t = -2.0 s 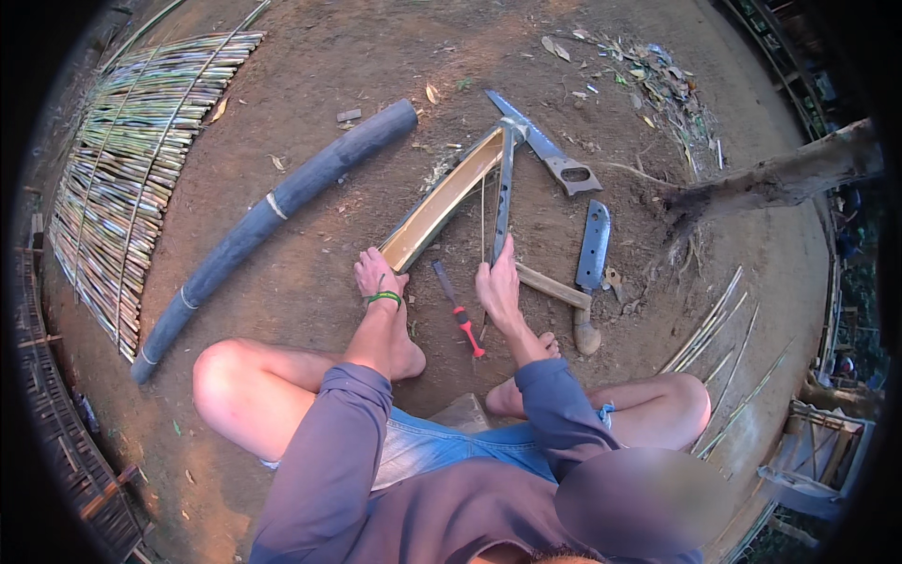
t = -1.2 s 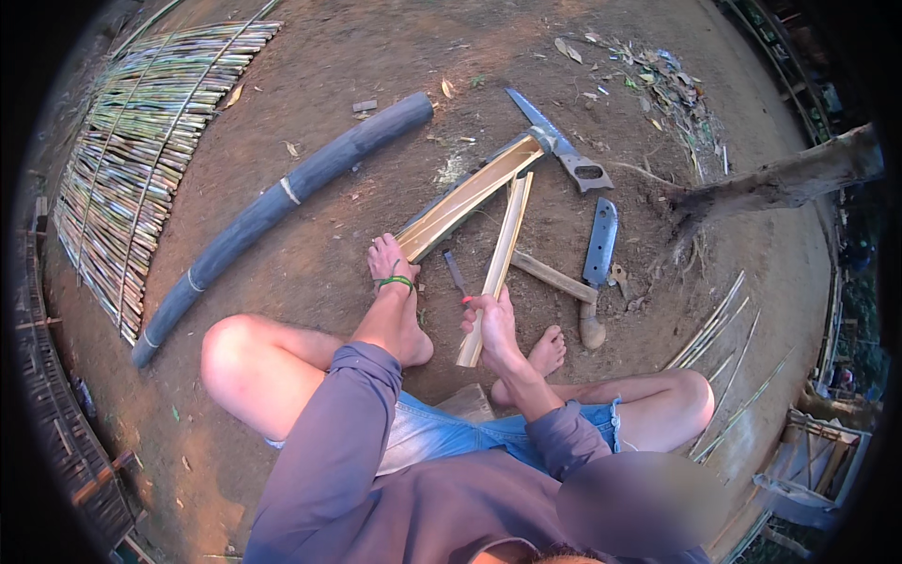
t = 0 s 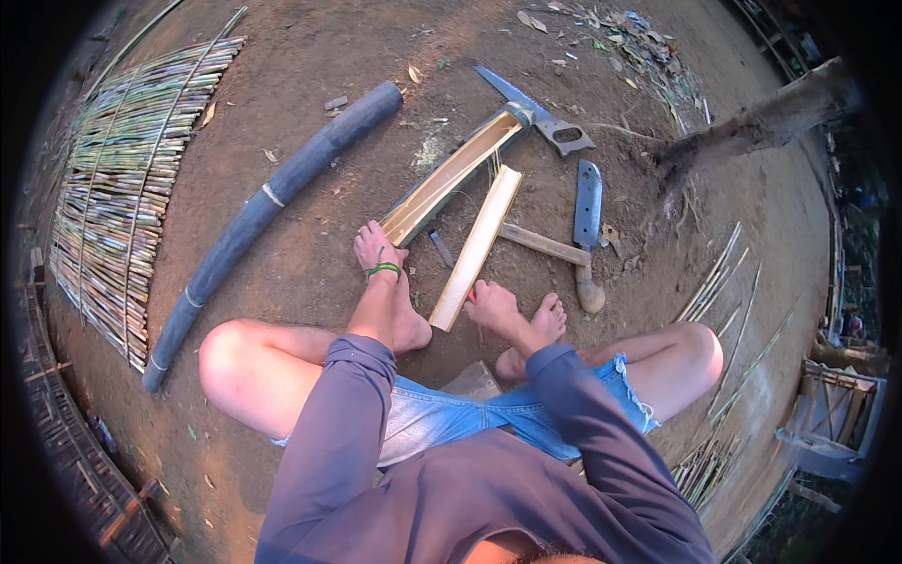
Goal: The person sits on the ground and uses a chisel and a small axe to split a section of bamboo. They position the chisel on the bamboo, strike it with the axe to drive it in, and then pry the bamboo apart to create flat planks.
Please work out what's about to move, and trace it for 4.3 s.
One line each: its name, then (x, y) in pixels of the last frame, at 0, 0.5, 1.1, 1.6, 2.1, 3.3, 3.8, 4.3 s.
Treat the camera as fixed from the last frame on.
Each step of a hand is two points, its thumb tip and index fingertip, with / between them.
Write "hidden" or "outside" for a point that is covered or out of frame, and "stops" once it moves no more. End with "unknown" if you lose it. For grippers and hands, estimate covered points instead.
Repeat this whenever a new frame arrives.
machete with perforated blade: (586, 233) (586, 233) (586, 233) (594, 232) (607, 211) (553, 175) (528, 209) (549, 177)
right hand: (469, 304)/(481, 294) (639, 220)/(643, 209) (587, 279)/(601, 269) (584, 277)/(598, 263) (602, 245)/(603, 249) (567, 192)/(563, 214) (554, 207)/(555, 228) (567, 189)/(563, 210)

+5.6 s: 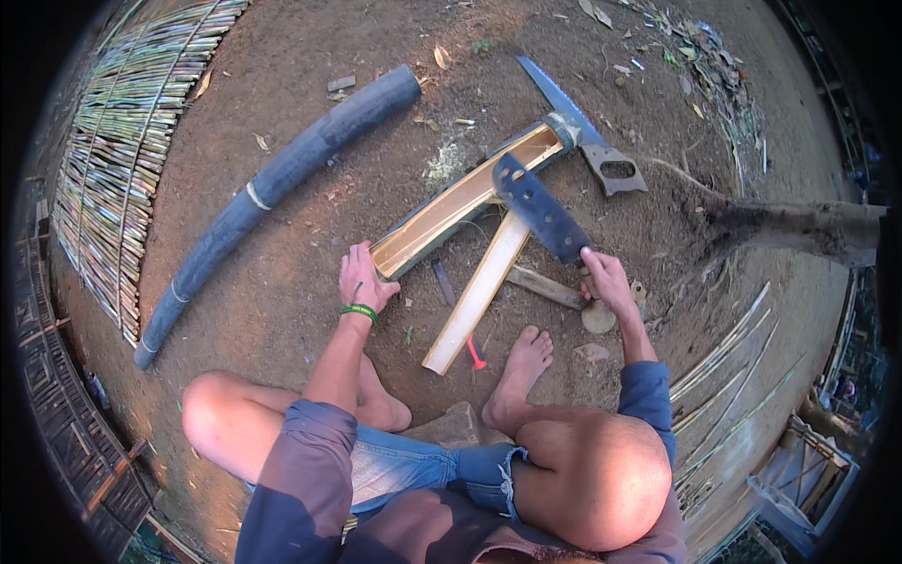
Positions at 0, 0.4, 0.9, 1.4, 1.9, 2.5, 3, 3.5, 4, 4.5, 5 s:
machete with perforated blade: (561, 237) (570, 255) (506, 301) (484, 301) (562, 244) (571, 241) (616, 221) (626, 181) (617, 206) (572, 234) (573, 222)
right hand: (588, 246)/(581, 265) (586, 283)/(588, 287) (544, 346)/(545, 312) (513, 342)/(514, 304) (568, 301)/(577, 262) (597, 283)/(609, 245) (618, 271)/(618, 260) (648, 230)/(659, 218) (630, 237)/(638, 236) (588, 256)/(578, 271) (586, 243)/(579, 257)

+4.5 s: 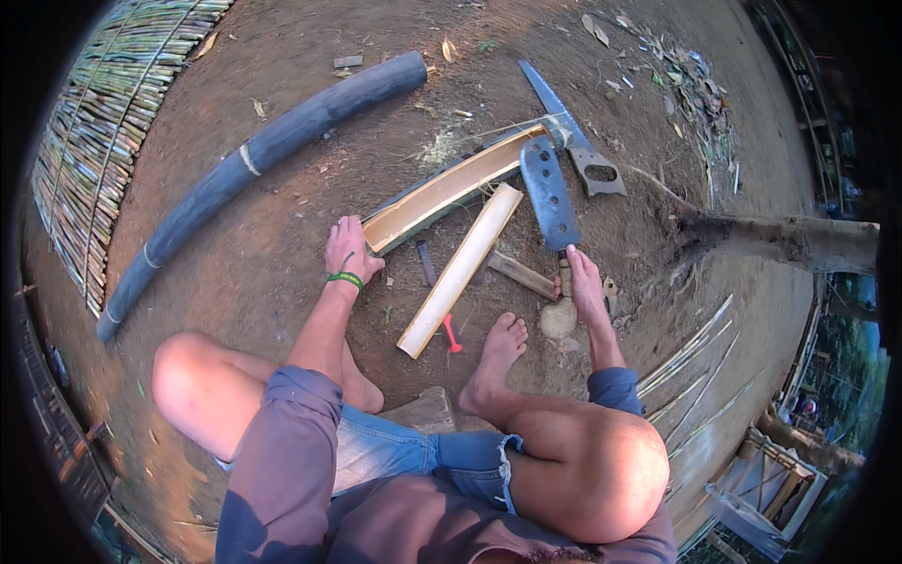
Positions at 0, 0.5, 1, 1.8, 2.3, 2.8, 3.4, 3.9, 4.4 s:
machete with perforated blade: (557, 228) (557, 218) (568, 202) (566, 186) (565, 189) (542, 201) (512, 221) (445, 257) (436, 278)
left hand: (380, 261)/(362, 221) (380, 261)/(362, 220) (379, 261)/(361, 219) (378, 257)/(360, 214) (379, 260)/(360, 220) (382, 261)/(363, 222) (382, 258)/(362, 218) (384, 259)/(362, 211) (381, 256)/(355, 203)
right hand: (570, 250)/(559, 265) (569, 239)/(559, 252) (573, 227)/(565, 242) (569, 209)/(562, 223) (569, 216)/(558, 232) (549, 228)/(540, 241) (514, 247)/(505, 259) (473, 276)/(475, 283) (459, 291)/(461, 298)

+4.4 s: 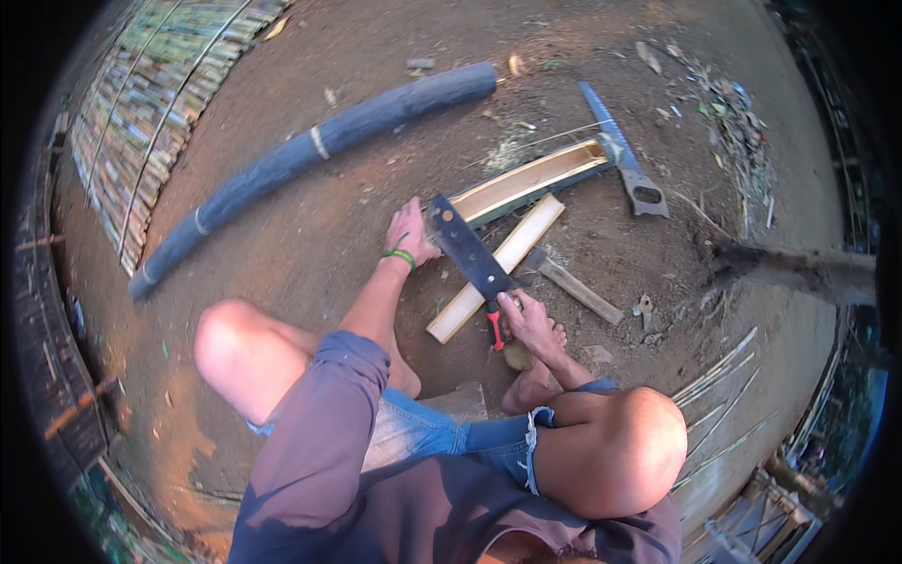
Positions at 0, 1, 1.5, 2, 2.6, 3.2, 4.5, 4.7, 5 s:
split bamboo strip: (498, 268) (497, 268) (520, 269) (694, 273) (673, 222) stops
machete with perforated blade: (489, 276) (646, 265) stops
red-handled chisel: (493, 319) (493, 319) (493, 319) (493, 319) (493, 319) (493, 319) (493, 319) (493, 319) (491, 296)
left hand: (436, 250)/(416, 197) (435, 251)/(422, 207) (434, 251)/(420, 208) (436, 251)/(423, 208) (437, 258)/(423, 213) (438, 256)/(426, 212) (434, 257)/(423, 214) (438, 256)/(426, 211) (439, 255)/(417, 204)
right hand: (509, 291)/(509, 299) (531, 229)/(545, 236) (564, 240)/(570, 244) (748, 279)/(747, 283) (606, 184)/(604, 170) (620, 168)/(620, 165) (498, 181)/(505, 177) (490, 276)/(503, 262) (495, 337)/(511, 315)

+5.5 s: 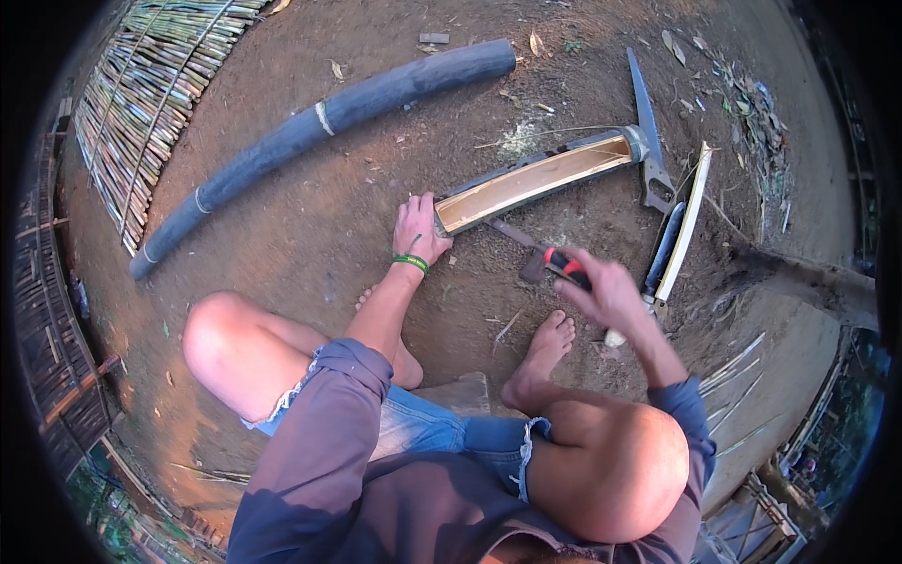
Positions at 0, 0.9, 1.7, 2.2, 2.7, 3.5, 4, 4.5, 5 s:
red-handled chisel: (544, 252) (567, 177) (570, 231) (509, 203) (518, 187) (500, 189) (474, 200) (583, 259) (501, 305)
right hand: (565, 286)/(568, 258) (590, 171)/(579, 158) (603, 233)/(595, 214) (547, 205)/(542, 200) (550, 177)/(551, 181) (538, 183)/(524, 178) (508, 192)/(506, 189) (612, 270)/(604, 254) (533, 321)/(534, 304)

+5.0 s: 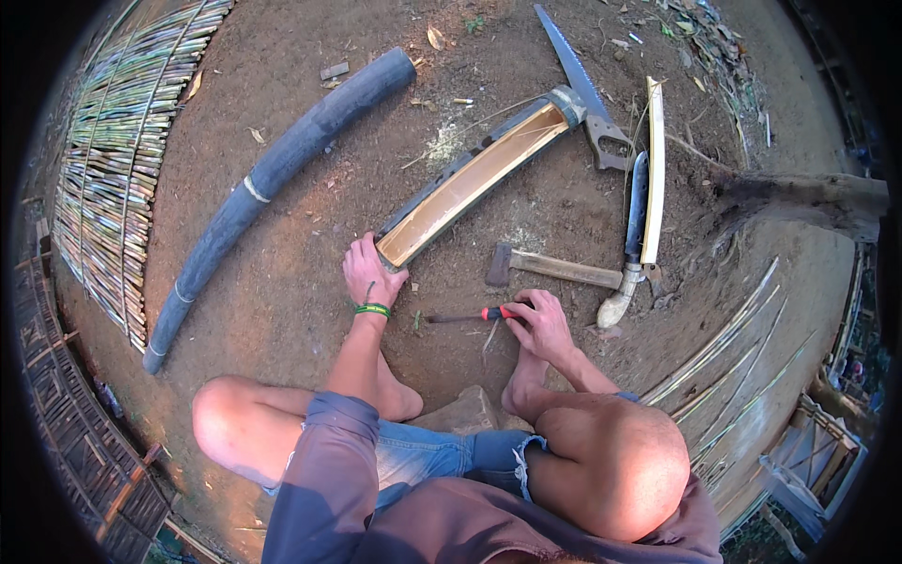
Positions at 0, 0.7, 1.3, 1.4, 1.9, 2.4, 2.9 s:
left hand: (401, 270)/(372, 234) (413, 264)/(380, 229) (415, 262)/(391, 228) (415, 261)/(392, 228) (413, 262)/(387, 228) (412, 265)/(377, 219) (406, 254)/(381, 211)
right hand: (513, 324)/(509, 307) (611, 283)/(616, 282) (622, 388)/(627, 366) (568, 376)/(574, 352) (535, 407)/(537, 363) (526, 407)/(545, 381) (477, 413)/(486, 384)

